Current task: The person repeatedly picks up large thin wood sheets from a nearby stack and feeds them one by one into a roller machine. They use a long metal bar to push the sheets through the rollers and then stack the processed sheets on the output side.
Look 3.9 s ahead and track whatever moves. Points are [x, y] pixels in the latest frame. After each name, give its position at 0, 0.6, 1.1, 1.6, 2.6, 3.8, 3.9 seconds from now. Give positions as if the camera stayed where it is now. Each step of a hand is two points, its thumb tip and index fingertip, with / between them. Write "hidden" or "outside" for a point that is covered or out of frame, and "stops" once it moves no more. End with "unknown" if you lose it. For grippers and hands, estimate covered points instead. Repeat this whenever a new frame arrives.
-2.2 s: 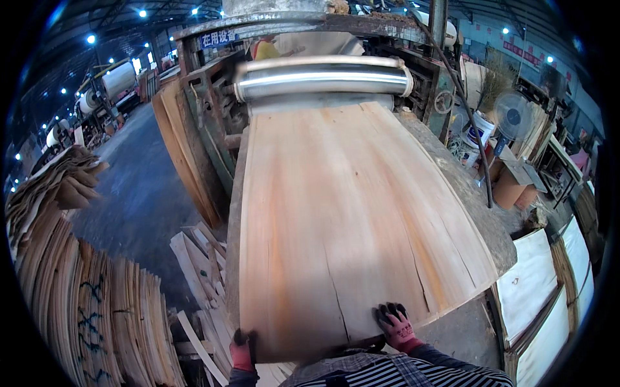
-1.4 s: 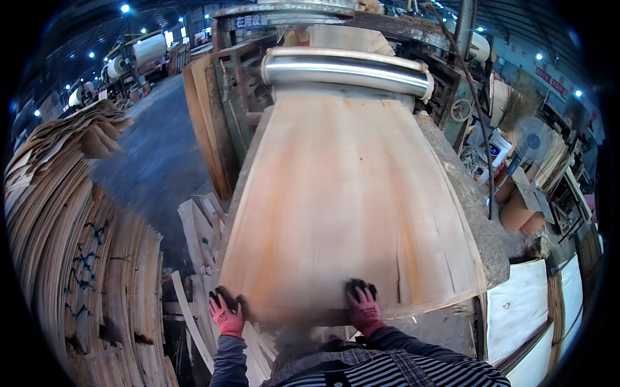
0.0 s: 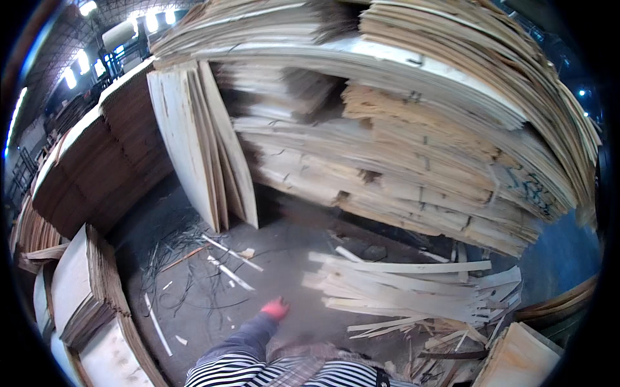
pale veneer sheet with long brown knots: [184, 145] [184, 145] [184, 145] [188, 138] [163, 145] [216, 172] [225, 177]
left hand: [289, 304]/[281, 298] [212, 203]/[211, 197] [168, 130]/[166, 122] [170, 84]/[173, 66] [144, 91]/[145, 82] unknown
right hand: [454, 382]/[471, 382] [368, 312]/[387, 310] [224, 176]/[235, 165] [191, 141]/[205, 137] [164, 143]/[177, 135] [201, 148]/[220, 148] [195, 138]/[213, 135]

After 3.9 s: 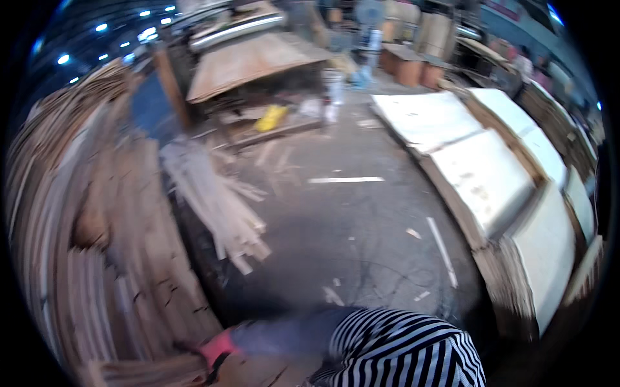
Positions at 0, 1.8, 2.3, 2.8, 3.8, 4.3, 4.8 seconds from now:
pale veneer sheet with long brown knots: [262, 372] [309, 91] [298, 92] [242, 9] [233, 62] [252, 58] [235, 50]
left hand: outside [226, 61]/[220, 42] [236, 52]/[235, 36] [178, 58]/[171, 56] [245, 107]/[245, 109] [242, 101]/[243, 107] [228, 89]/[229, 93]
right hand: [222, 375]/[188, 346] [351, 104]/[353, 101] [337, 108]/[342, 108] outside [285, 75]/[289, 62] [313, 67]/[321, 64] [282, 65]/[286, 55]

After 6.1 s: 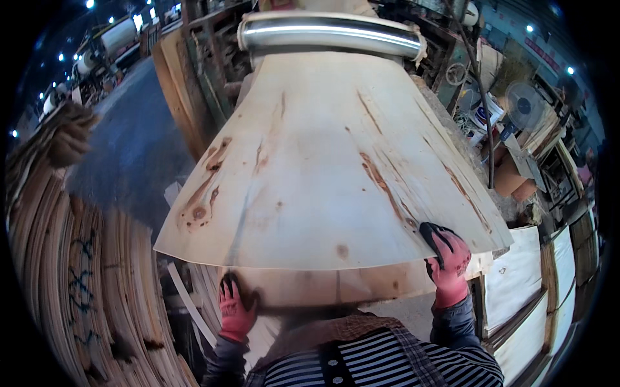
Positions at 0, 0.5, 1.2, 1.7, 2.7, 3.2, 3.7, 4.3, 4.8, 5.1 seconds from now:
pale veneer sheet with long brown knots: [325, 155] [350, 77] [368, 56] [368, 56] hidden hidden hidden hidden hidden hidden
pale veneer sheet with brown spots: [329, 285] [329, 285] [350, 199] [344, 180] [327, 104] [327, 104] hidden hidden hidden hidden
grey-streaked veneer sheet with split end: hidden hidden hidden hidden [335, 227] [304, 208] [347, 146] [348, 120] [340, 89] hidden
cream veneer sheet with grey smudges: hidden hidden hidden hidden hidden hidden [353, 189] [353, 189] [353, 189] [294, 221]
left hand: [254, 301]/[231, 278] [237, 294]/[224, 271] [235, 271]/[239, 263] [191, 288]/[184, 264] [243, 295]/[231, 271] [186, 269]/[170, 244] [239, 296]/[217, 277] [234, 291]/[220, 274] [228, 296]/[209, 281] [187, 251]/[176, 217]
right hand: [423, 258]/[433, 234] [393, 207]/[393, 186] [378, 296]/[380, 260] [437, 316]/[447, 292] [369, 228]/[373, 199] [456, 262]/[450, 242] [399, 254]/[400, 229] [383, 204]/[383, 182] [378, 298]/[378, 263] [429, 280]/[425, 256]

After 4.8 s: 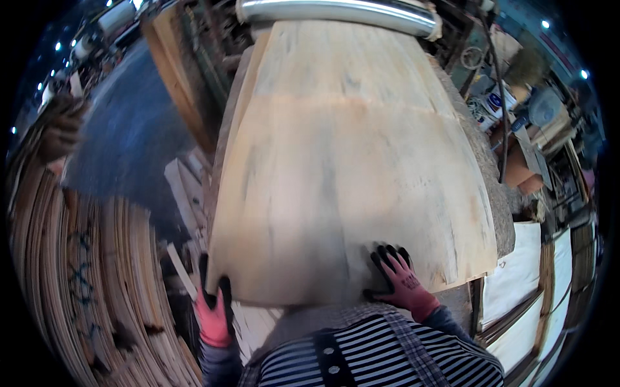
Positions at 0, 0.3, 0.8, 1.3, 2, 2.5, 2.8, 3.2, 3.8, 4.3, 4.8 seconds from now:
cream veneer sheet with grey smudges: [339, 193] [273, 238] [333, 113] [376, 80] [342, 109] hidden hidden hidden hidden hidden hidden
grey-streaked veneer sheet with notched end: hidden hidden [321, 274] [321, 274] [291, 249] [390, 127] [386, 81] [376, 38] [376, 38] hidden hidden
yellowish veneer sheet with two dark knots: hidden hidden hidden hidden [251, 305] [251, 305] [251, 305] [251, 305] [354, 201] [396, 112] [360, 88]
left hand: [219, 291]/[199, 275] [161, 265]/[150, 224] [209, 273]/[201, 256] [209, 264]/[206, 254] [150, 221]/[147, 177] [220, 279]/[208, 271] [213, 281]/[212, 275] [230, 295]/[219, 278] [180, 316]/[166, 275] [200, 271]/[201, 255] [229, 283]/[219, 261]
right hand: [376, 295]/[378, 258] [430, 282]/[429, 257] [419, 244]/[426, 215] [381, 183]/[386, 157] [436, 282]/[446, 261] [428, 258]/[443, 229] [408, 190]/[415, 170] [373, 232]/[379, 200] [420, 312]/[436, 289] [421, 262]/[430, 231] [390, 174]/[395, 154]

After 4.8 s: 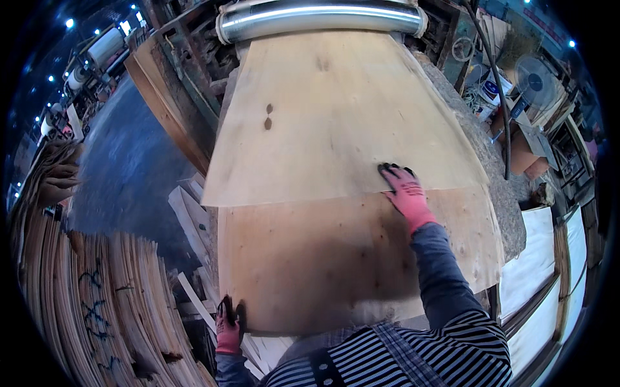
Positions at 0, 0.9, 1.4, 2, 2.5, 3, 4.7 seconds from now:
yellowish veneer sheet with two dark knots: [334, 116] [312, 97] hidden hidden hidden hidden hidden
plain tan veneer sheet: [339, 256] [275, 290] [330, 148] [334, 84] [334, 84] hidden hidden
tan veneer sheet with small specks: hidden hidden [336, 296] [336, 296] [344, 223] [340, 148] hidden
veneer sheet with dark stains: hidden hidden hidden hidden hidden [333, 303] [334, 188]
left hand: [237, 317]/[225, 297] [162, 373]/[157, 340] [234, 323]/[212, 310] [233, 320]/[220, 304] [179, 357]/[166, 311] [204, 293]/[191, 276] [236, 313]/[219, 299]
right hand: [383, 193]/[385, 171] [443, 353]/[457, 315] [401, 247]/[403, 215] [371, 290]/[375, 256] [395, 330]/[401, 303] [397, 261]/[397, 231] [408, 293]/[418, 264]

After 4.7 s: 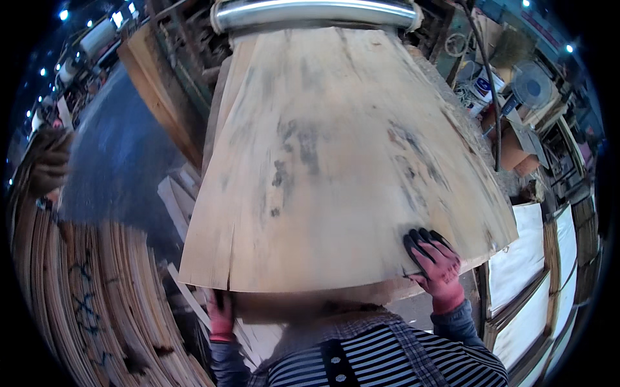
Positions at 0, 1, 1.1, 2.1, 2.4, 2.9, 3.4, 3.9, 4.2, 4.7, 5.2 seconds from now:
veneer sheet with dark stains: [339, 160] [332, 66] [332, 66] hidden hidden hidden hidden hidden hidden hidden hidden
orange-streaked veneer sheet: hidden [322, 196] [322, 196] [328, 120] [321, 87] hidden hidden hidden hidden hidden hidden
orange-streaked veneer sheet with cracks: hidden hidden hidden [332, 266] [332, 266] [291, 243] [320, 187] [331, 100] [319, 48] [319, 48] hidden
pinkish veneer sheet with small round knots: hidden hidden hidden hidden hidden hidden hidden [329, 256] [329, 256] [315, 183] [319, 162]
left hand: [228, 299]/[211, 284] [230, 291]/[214, 275] [226, 290]/[212, 273] [224, 294]/[213, 291] [219, 298]/[208, 290] [181, 311]/[170, 292] [220, 302]/[211, 287] [226, 298]/[203, 289] [220, 302]/[208, 294] [185, 330]/[175, 291] [187, 282]/[179, 270]
right hand: [406, 277]/[415, 248] [377, 287]/[382, 259] [376, 292]/[381, 262] [374, 209]/[373, 186] [352, 189]/[356, 165] [366, 305]/[368, 272] [363, 291]/[374, 266] [346, 196]/[361, 176] [338, 205]/[348, 175] [365, 313]/[370, 274] [355, 290]/[360, 265]

